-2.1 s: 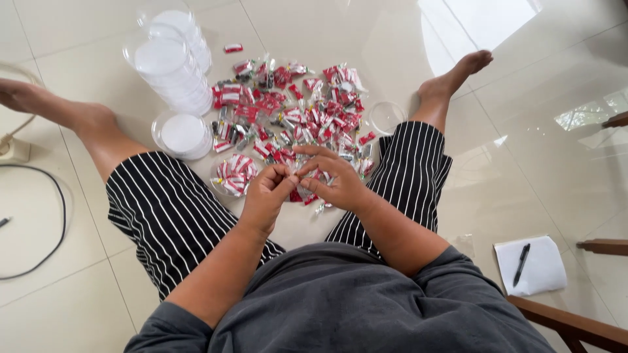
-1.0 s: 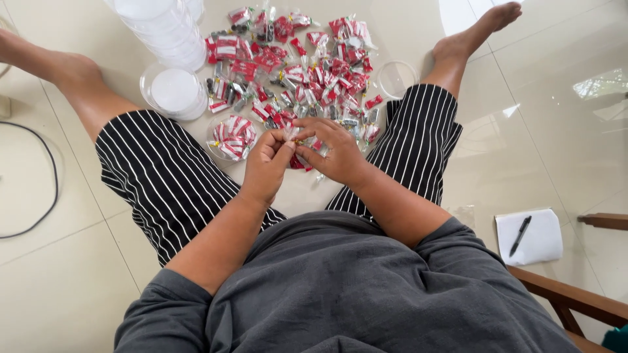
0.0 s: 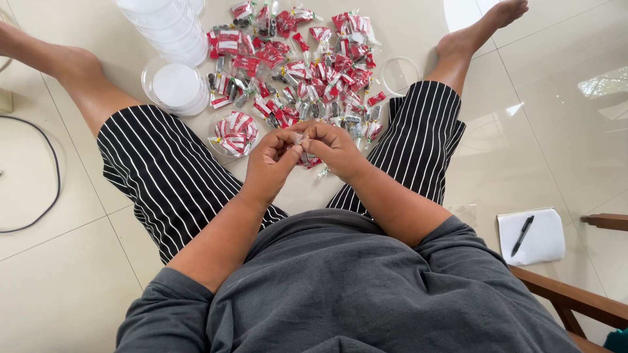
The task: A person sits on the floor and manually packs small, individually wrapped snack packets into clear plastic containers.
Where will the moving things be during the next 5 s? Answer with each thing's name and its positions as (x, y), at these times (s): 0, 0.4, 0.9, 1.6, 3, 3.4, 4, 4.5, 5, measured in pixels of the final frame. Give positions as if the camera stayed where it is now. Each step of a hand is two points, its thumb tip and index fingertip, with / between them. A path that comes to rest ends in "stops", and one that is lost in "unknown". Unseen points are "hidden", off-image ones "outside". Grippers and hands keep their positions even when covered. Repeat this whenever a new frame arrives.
small clear bag of red-and-white snack packets: (305, 157) (296, 153) (297, 165) (301, 166) (293, 157) (291, 161) (286, 164) (284, 167) (289, 164)
left hand: (299, 150)/(299, 143) (305, 154)/(305, 147) (294, 148)/(290, 142) (295, 152)/(288, 148) (290, 154)/(286, 152) (291, 149)/(285, 148) (285, 148)/(279, 149) (284, 148)/(279, 151) (285, 148)/(286, 150)
right hand: (303, 144)/(305, 150) (307, 147)/(308, 152) (302, 144)/(299, 132) (301, 150)/(299, 148) (294, 147)/(292, 146) (292, 144)/(294, 138) (288, 148)/(287, 144) (289, 149)/(285, 147) (289, 145)/(292, 146)

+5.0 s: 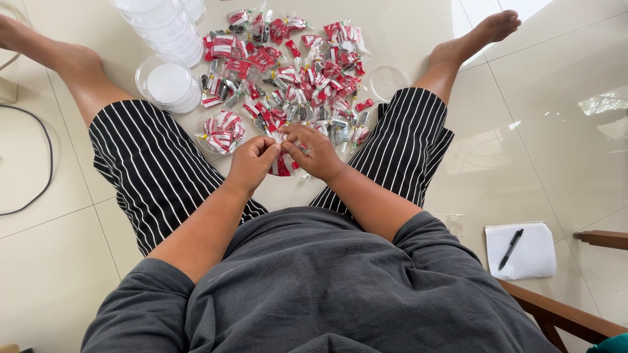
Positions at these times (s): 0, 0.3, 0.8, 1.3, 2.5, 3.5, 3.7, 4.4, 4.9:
small clear bag of red-and-white snack packets: (283, 163) (283, 155) (282, 155) (282, 158) (283, 168) (281, 170) (277, 171) (278, 178) (266, 185)
left hand: (279, 147)/(280, 150) (282, 151)/(281, 147) (279, 151)/(280, 145) (279, 153)/(279, 148) (279, 156)/(283, 158) (278, 157)/(281, 160) (276, 156)/(280, 161) (278, 163)/(280, 171) (270, 172)/(270, 176)
right hand: (283, 144)/(286, 145) (287, 142)/(287, 146) (285, 146)/(287, 153) (284, 146)/(287, 152) (284, 150)/(282, 133) (284, 144)/(285, 146) (281, 147)/(282, 149) (281, 153)/(282, 155) (276, 155)/(278, 162)

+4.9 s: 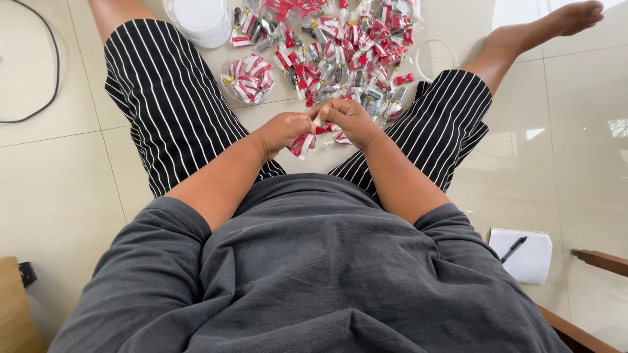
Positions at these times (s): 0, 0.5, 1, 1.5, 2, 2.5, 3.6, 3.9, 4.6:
small clear bag of red-and-white snack packets: (303, 141) (236, 78) (237, 73) hidden hidden hidden hidden hidden hidden
round clear plastic container of snack packets: (247, 79) (247, 79) (247, 79) (247, 72) (243, 71) (243, 64) (247, 85) (250, 79) (243, 82)
round clear plastic lid: (436, 60) (436, 60) (436, 60) (436, 60) (436, 60) (436, 60) (457, 49) (430, 40) (348, 96)
left hand: (310, 128)/(309, 133) (221, 67)/(224, 62) (225, 66)/(219, 52) (262, 93)/(245, 49) (270, 98)/(252, 56) (260, 73)/(259, 45) (272, 64)/(260, 53) (271, 70)/(255, 46) (227, 104)/(231, 91)
right hand: (320, 112)/(320, 119) (331, 97)/(323, 97) (321, 104)/(314, 104) (321, 102)/(314, 101) (321, 104)/(315, 103) (363, 57)/(358, 51) (442, 63)/(443, 67) (427, 51)/(432, 50) (362, 107)/(364, 105)

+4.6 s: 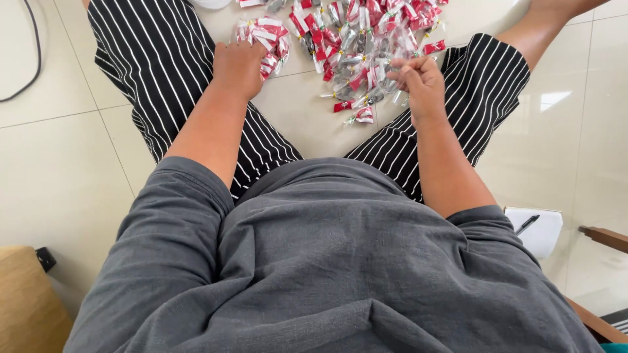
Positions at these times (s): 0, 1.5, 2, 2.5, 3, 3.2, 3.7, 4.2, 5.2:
round clear plastic container of snack packets: (262, 46) (260, 29) (250, 28) (248, 25) (248, 29) (263, 40) (286, 59) (291, 67) (291, 67)
round clear plastic lid: (391, 59) (375, 59) (376, 59) (378, 57) (378, 58) (387, 49) (345, 53) (294, 63) (293, 63)
left hand: (253, 69)/(258, 55) (264, 60)/(264, 50) (265, 57)/(260, 53) (276, 81)/(279, 30) (270, 87)/(273, 34) (278, 102)/(290, 50) (294, 85)/(296, 76) (264, 70)/(257, 48) (280, 84)/(262, 48)
right hand: (406, 71)/(409, 68) (402, 66)/(405, 65) (404, 66)/(406, 66) (405, 63)/(410, 63) (407, 63)/(411, 62) (416, 56)/(417, 51) (369, 48)/(364, 45) (326, 56)/(324, 52) (322, 59)/(318, 56)

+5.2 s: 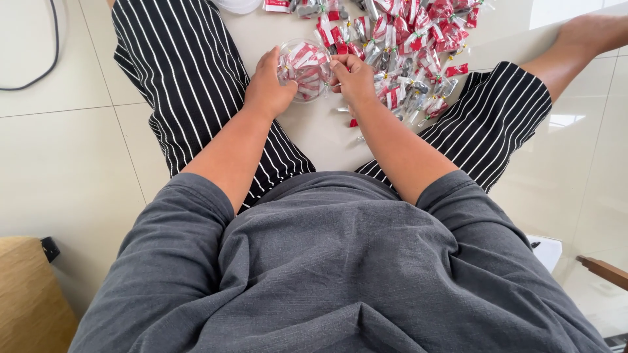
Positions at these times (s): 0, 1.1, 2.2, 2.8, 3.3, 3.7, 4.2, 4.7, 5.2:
round clear plastic container of snack packets: (301, 71) (303, 66) (297, 59) (296, 59) (296, 60) (296, 62) (297, 61) (297, 63) (312, 74)
left hand: (290, 86)/(274, 49) (289, 75)/(283, 44) (297, 95)/(284, 33) (294, 97)/(287, 33) (293, 94)/(287, 33) (298, 95)/(287, 33) (297, 93)/(288, 32) (282, 71)/(271, 48) (302, 81)/(296, 54)
right hand: (334, 64)/(330, 61) (336, 73)/(333, 66) (328, 76)/(321, 44) (328, 71)/(318, 44) (327, 66)/(319, 45) (320, 61)/(317, 41) (320, 60)/(318, 35) (317, 63)/(319, 37) (337, 79)/(335, 51)

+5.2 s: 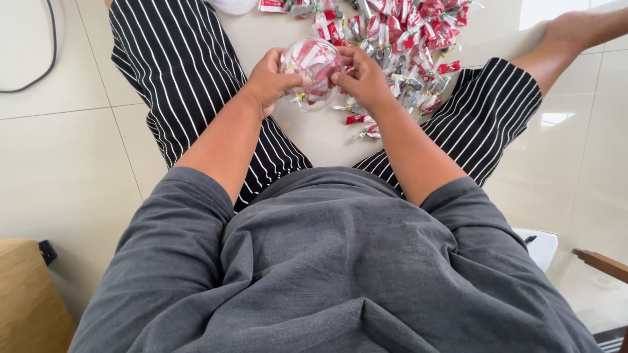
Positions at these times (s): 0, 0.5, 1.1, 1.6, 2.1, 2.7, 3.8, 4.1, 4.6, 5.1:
round clear plastic container of snack packets: (311, 75) (357, 78) (370, 92) (352, 95) (350, 98) (348, 91) (348, 102) (347, 103) (346, 109) (349, 122)
round clear plastic lid: (311, 70) (357, 74) (371, 89) (352, 92) (350, 95) (349, 88) (348, 101) (347, 102) (346, 109) (349, 122)
left hand: (301, 81)/(295, 55) (339, 100)/(330, 52) (351, 111)/(347, 78) (349, 111)/(327, 73) (348, 112)/(323, 67) (348, 111)/(328, 86) (337, 98)/(329, 88) (333, 96)/(327, 89) (325, 88)/(322, 95) (332, 96)/(329, 102)
right hand: (335, 80)/(334, 51) (386, 80)/(393, 49) (408, 78)/(401, 53) (386, 73)/(375, 61) (382, 71)/(368, 65) (386, 68)/(376, 62) (372, 78)/(362, 70) (367, 80)/(362, 66) (360, 88)/(355, 78) (353, 100)/(350, 85)

